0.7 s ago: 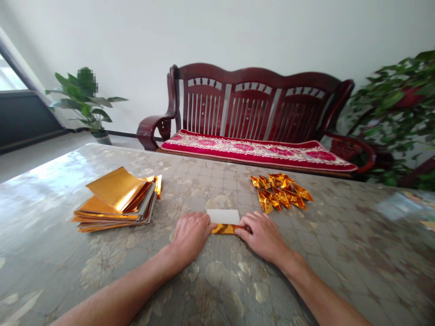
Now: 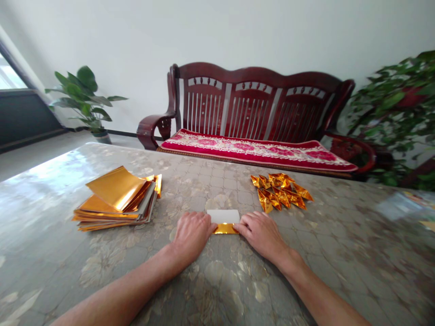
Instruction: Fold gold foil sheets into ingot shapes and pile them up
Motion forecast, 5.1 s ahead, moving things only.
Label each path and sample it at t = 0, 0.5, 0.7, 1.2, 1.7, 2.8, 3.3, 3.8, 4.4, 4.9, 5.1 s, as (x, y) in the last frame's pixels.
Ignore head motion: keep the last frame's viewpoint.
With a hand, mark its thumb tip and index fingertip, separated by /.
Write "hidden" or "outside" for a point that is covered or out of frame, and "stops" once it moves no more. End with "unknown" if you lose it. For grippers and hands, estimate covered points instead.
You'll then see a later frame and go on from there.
gold foil sheet with white back: (224, 222) (224, 221) (224, 221) (223, 221) (225, 222) (224, 221) (222, 220) (219, 215) (219, 214) (228, 223) (233, 236)
left hand: (215, 222)/(207, 229) (213, 221)/(206, 229) (214, 220)/(205, 228) (214, 222)/(206, 227) (216, 225)/(217, 219) (205, 244)/(208, 239) (215, 233)/(212, 233) (211, 228)/(210, 231) (209, 229)/(210, 230) (213, 222)/(222, 221) (216, 219)/(221, 214)
right hand: (236, 223)/(244, 231) (237, 226)/(243, 232) (237, 223)/(242, 231) (237, 223)/(243, 231) (237, 225)/(243, 224) (248, 233)/(238, 235) (249, 230)/(239, 231) (243, 225)/(236, 223) (237, 228)/(233, 223) (244, 218)/(242, 221) (246, 215)/(242, 216)

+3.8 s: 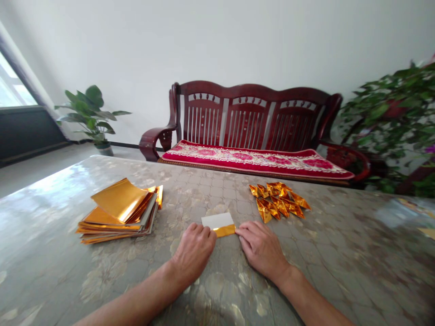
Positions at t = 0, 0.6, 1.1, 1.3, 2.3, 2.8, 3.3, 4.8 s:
gold foil sheet with white back: (219, 225) (219, 224) (227, 233) (233, 246) (224, 238) (225, 238) (224, 237) (229, 240)
left hand: (211, 239)/(211, 242) (209, 240)/(210, 241) (213, 232)/(222, 231) (216, 229)/(220, 224) (207, 233)/(216, 242) (216, 239)/(212, 244) (214, 242)/(213, 244) (219, 229)/(215, 226)
right hand: (242, 234)/(235, 233) (237, 238)/(233, 233) (243, 227)/(241, 230) (245, 225)/(241, 226) (235, 239)/(234, 246) (233, 234)/(235, 242) (235, 238)/(236, 242) (245, 234)/(238, 219)

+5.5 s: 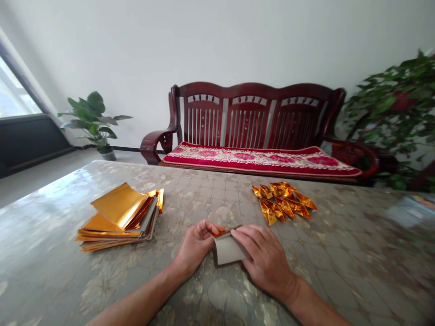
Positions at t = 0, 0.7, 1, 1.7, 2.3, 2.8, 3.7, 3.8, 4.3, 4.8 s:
gold foil sheet with white back: (229, 246) (226, 246) (225, 246) (226, 240) stops
left hand: (222, 238)/(215, 235) (210, 240)/(218, 238) (204, 239)/(220, 231) (219, 247)/(217, 255) (215, 244)/(216, 250) (212, 241)/(210, 248) (213, 238)/(208, 245) stops
right hand: (245, 248)/(232, 232) (240, 250)/(228, 245) (234, 253)/(228, 249) (236, 246)/(230, 241) (239, 235)/(235, 239) (240, 233)/(238, 238) (240, 232)/(242, 238) stops

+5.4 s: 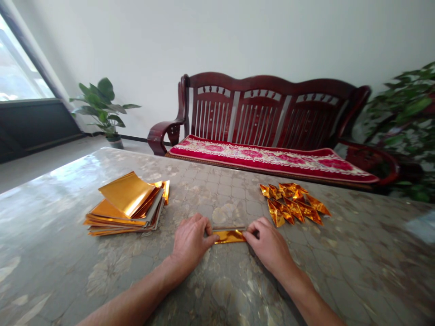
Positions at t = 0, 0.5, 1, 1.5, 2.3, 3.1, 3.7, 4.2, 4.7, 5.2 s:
left hand: (215, 236)/(208, 236) (222, 242)/(223, 242) (226, 251)/(235, 242) (222, 252)/(231, 243) (222, 252)/(233, 240) (221, 250)/(228, 241) (220, 250)/(232, 237) (219, 251)/(230, 239) (220, 255)/(233, 242) (220, 255)/(232, 243)
right hand: (248, 231)/(249, 237) (248, 231)/(250, 234) (246, 230)/(249, 234) (251, 231)/(252, 235) (252, 232)/(249, 235) (248, 234)/(244, 231) (250, 233)/(247, 224) (247, 235)/(245, 233) (250, 241)/(244, 243) (247, 233)/(250, 243)

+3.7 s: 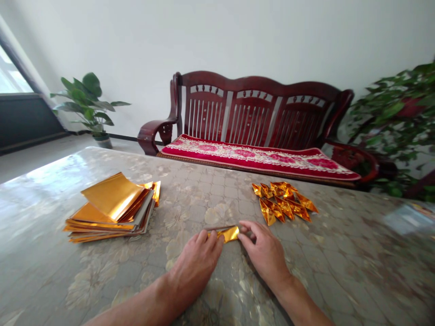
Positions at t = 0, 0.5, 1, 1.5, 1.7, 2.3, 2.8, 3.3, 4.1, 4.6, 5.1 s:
left hand: (212, 251)/(224, 238) (211, 253)/(222, 239) (213, 256)/(226, 242) (212, 257)/(224, 243) (212, 254)/(223, 243) (213, 254)/(224, 243) (213, 256)/(223, 243) (213, 256)/(223, 242) (206, 261)/(215, 246) (200, 256)/(206, 252) (196, 259)/(202, 256)
right hand: (242, 232)/(239, 224) (240, 235)/(237, 233) (242, 241)/(236, 243) (239, 233)/(243, 243) (239, 235)/(242, 242) (240, 243)/(237, 248) (242, 233)/(245, 242) (243, 234)/(241, 237) (228, 238)/(231, 241) (238, 238)/(236, 240) (240, 242)/(232, 244)

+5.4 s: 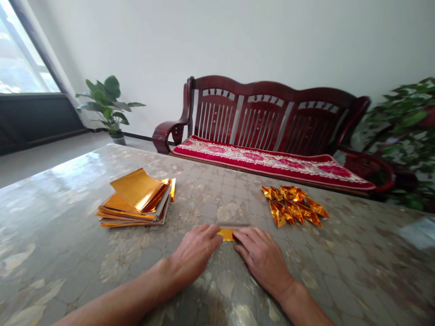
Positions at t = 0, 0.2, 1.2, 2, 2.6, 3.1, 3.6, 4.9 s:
left hand: (215, 244)/(222, 245) (218, 238)/(222, 239) (221, 236)/(216, 240) (217, 231)/(217, 233) (215, 229)/(216, 232) (216, 228)/(214, 235) (215, 233)/(216, 236) (207, 226)/(212, 223)
right hand: (238, 244)/(234, 235) (237, 241)/(234, 234) (240, 239)/(238, 244) (233, 238)/(233, 244) (234, 234)/(233, 242) (235, 234)/(233, 239) (235, 233)/(233, 238) (232, 232)/(233, 239)

